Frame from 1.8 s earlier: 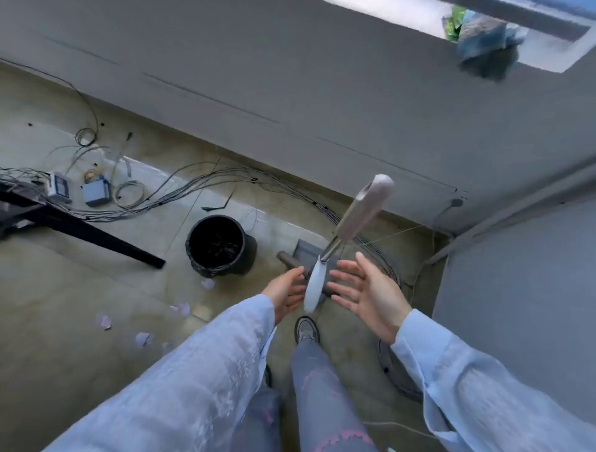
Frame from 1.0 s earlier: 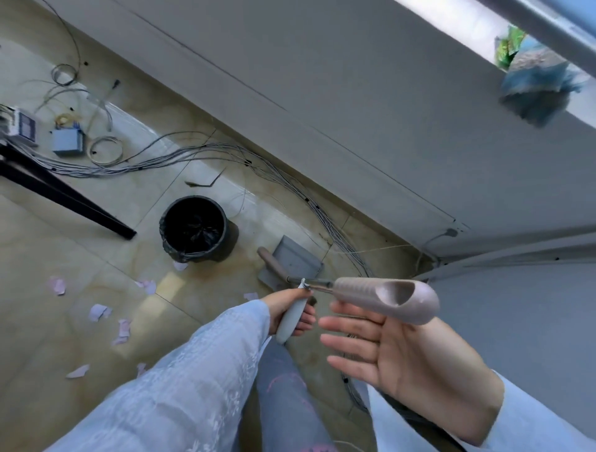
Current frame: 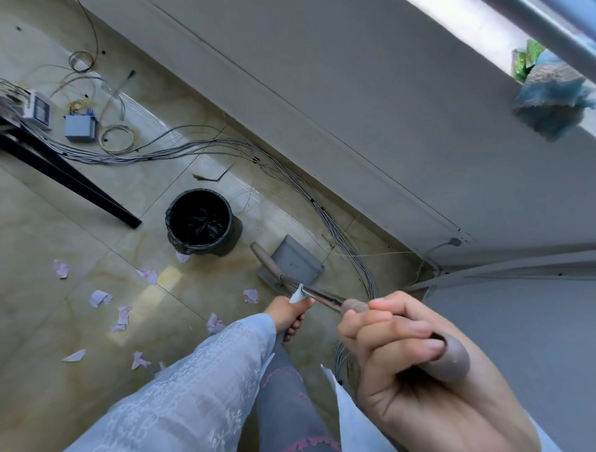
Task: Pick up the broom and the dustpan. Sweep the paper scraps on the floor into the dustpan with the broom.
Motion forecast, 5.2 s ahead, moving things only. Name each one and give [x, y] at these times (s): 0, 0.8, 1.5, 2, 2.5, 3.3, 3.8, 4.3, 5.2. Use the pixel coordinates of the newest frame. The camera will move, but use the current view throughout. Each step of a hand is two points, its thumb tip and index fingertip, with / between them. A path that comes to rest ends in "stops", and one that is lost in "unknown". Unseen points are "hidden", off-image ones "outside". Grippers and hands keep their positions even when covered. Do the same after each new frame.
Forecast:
brown long-handled broom: [317, 293] [297, 328] outside outside outside outside outside outside outside
gray long-handled dustpan: [292, 265] [271, 287] [107, 448] outside outside outside outside outside outside
left hand: [310, 301]/[299, 317] [277, 325]/[258, 351] outside outside outside outside outside outside outside

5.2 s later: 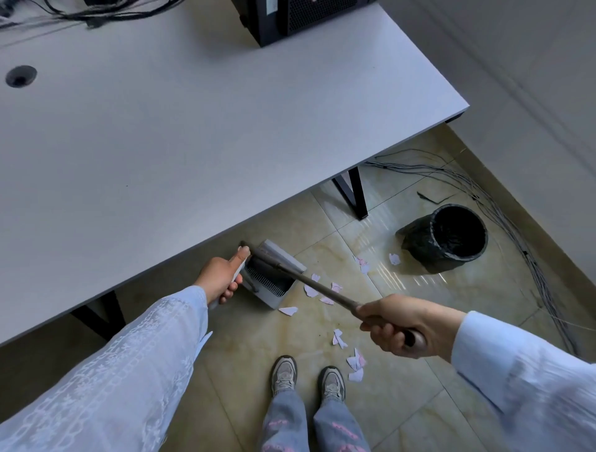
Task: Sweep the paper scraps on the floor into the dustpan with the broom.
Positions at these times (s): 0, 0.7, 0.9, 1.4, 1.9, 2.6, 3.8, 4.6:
brown long-handled broom: [321, 288] [393, 310] [400, 331] [386, 403] [396, 418] [370, 438] [472, 437] [514, 328]
gray long-handled dustpan: [272, 275] [296, 297] [297, 323] [279, 428] outside outside [362, 428] [434, 335]
pink paper scrap: hidden [274, 296] [272, 322] [250, 429] outside hidden hidden hidden
pink paper scrap: [311, 289] [311, 289] [311, 289] [311, 289] [311, 289] [339, 407] hidden hidden
pink paper scrap: [332, 294] [332, 294] [332, 294] [332, 294] [332, 294] [356, 425] hidden hidden
pink paper scrap: [289, 310] [289, 310] [289, 310] [289, 310] [289, 310] [289, 310] [351, 399] [429, 310]
left hand: [246, 245]/[243, 279] [253, 307]/[236, 329] [249, 335]/[233, 363] [231, 430]/outside outside [274, 442]/outside [330, 399]/[310, 437] [410, 303]/[391, 326]
right hand: [358, 316]/[369, 330] [420, 342]/[435, 363] [426, 365]/[438, 386] [402, 426]/[407, 445] [408, 441]/outside outside outside [514, 358]/[523, 368]

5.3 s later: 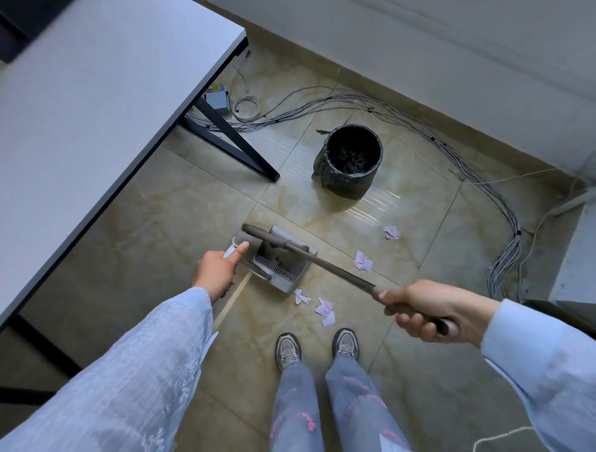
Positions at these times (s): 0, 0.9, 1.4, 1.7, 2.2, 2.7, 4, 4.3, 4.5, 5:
brown long-handled broom: [340, 272] [369, 288] [347, 379] [340, 394] [333, 423] outside outside outside outside [487, 386]
gray long-handled dustpan: [281, 261] [300, 296] [262, 402] [267, 446] outside outside [323, 451] outside outside [381, 388]
pink paper scrap: hidden [282, 273] [243, 371] [250, 412] [274, 420] hidden hidden hidden hidden hidden
pink paper scrap: hidden [290, 265] [263, 337] [270, 372] [291, 381] hidden hidden hidden hidden hidden
left hand: [245, 242]/[232, 270] [246, 295]/[232, 331] [201, 415]/outside outside outside outside outside outside [281, 450]/outside [342, 379]/[319, 412]
right hand: [381, 298]/[387, 311] [392, 324]/[388, 326] [370, 408]/[370, 421] [360, 422]/[365, 442] outside outside outside outside outside [499, 421]/[514, 439]

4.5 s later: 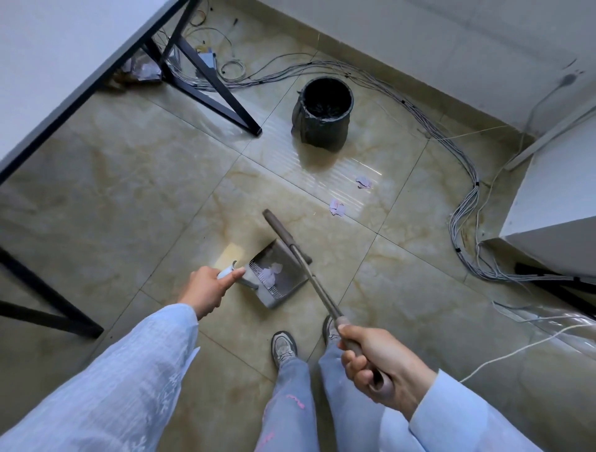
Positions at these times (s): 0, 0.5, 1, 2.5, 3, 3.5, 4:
brown long-handled broom: [319, 288] [402, 202] [392, 189] [446, 145] [443, 156] [447, 186] [431, 156]
gray long-handled dustpan: [277, 274] [326, 224] [338, 202] [384, 174] [399, 170] [396, 172] [371, 177]
left hand: [242, 268]/[218, 291] [293, 214]/[273, 235] [300, 192]/[283, 212] [367, 160]/[350, 182] [380, 147]/[365, 166] [380, 147]/[362, 167] [338, 174]/[330, 197]
right hand: [338, 329]/[342, 341] [411, 231]/[418, 232] [403, 223]/[404, 218] [455, 170]/[456, 166] [444, 189]/[449, 186] [468, 219]/[483, 221] [440, 191]/[447, 189]

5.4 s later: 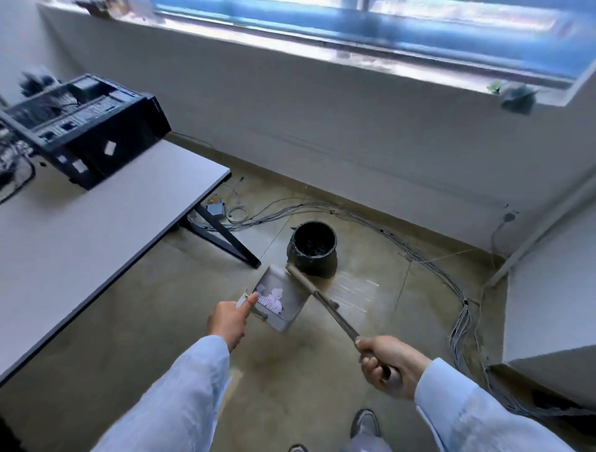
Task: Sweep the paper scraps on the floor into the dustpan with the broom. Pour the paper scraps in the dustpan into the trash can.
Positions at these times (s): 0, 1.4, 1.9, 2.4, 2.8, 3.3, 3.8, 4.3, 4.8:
brown long-handled broom: [337, 317] [428, 281] [399, 253] [394, 239] [399, 236] [399, 239] [397, 237] [398, 243] [399, 237]
gray long-handled dustpan: [278, 298] [340, 223] [323, 186] [318, 178] [322, 172] [333, 168] [337, 176] [328, 183] [330, 186]
left hand: [254, 291]/[242, 321] [294, 182]/[285, 210] [287, 144]/[275, 174] [292, 143]/[274, 163] [306, 144]/[284, 158] [300, 127]/[284, 148] [301, 117]/[288, 148] [303, 112]/[288, 131] [302, 106]/[276, 122]
right hand: [361, 348]/[363, 349] [444, 299]/[457, 301] [408, 264]/[421, 263] [405, 246]/[414, 243] [411, 243]/[419, 240] [412, 245]/[419, 243] stops

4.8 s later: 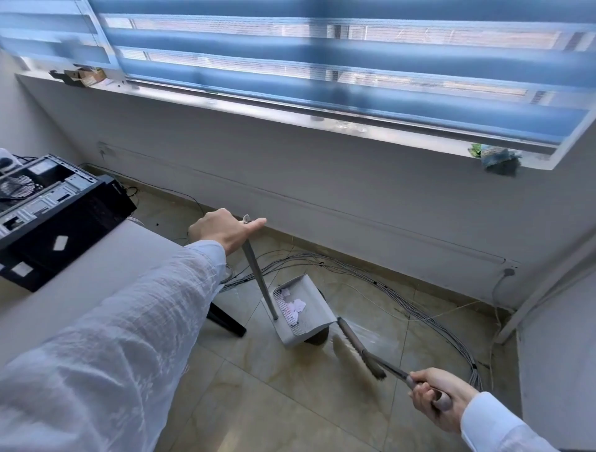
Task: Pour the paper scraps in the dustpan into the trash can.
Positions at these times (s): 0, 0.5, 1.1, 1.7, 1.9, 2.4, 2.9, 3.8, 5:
brown long-handled broom: [387, 365] [388, 365] [393, 367] [395, 368] [395, 370] [395, 371] [388, 357] [379, 334] [448, 290]
gray long-handled dustpan: [299, 310] [293, 300] [306, 275] [304, 271] [304, 271] [304, 266] [292, 291] [293, 328] [407, 302]
left hand: [261, 217]/[232, 235] [282, 226]/[250, 234] [308, 267]/[278, 257] [300, 299]/[275, 280] [307, 299]/[287, 278] [308, 295]/[287, 275] [300, 279]/[276, 261] [266, 235]/[231, 252] [379, 249]/[363, 272]
right hand: [405, 380]/[413, 385] [408, 380]/[416, 384] [411, 383]/[418, 391] [413, 387]/[423, 394] [413, 390]/[421, 397] [412, 389]/[421, 396] [405, 369]/[413, 377] [402, 333]/[405, 339] [463, 292]/[469, 289]

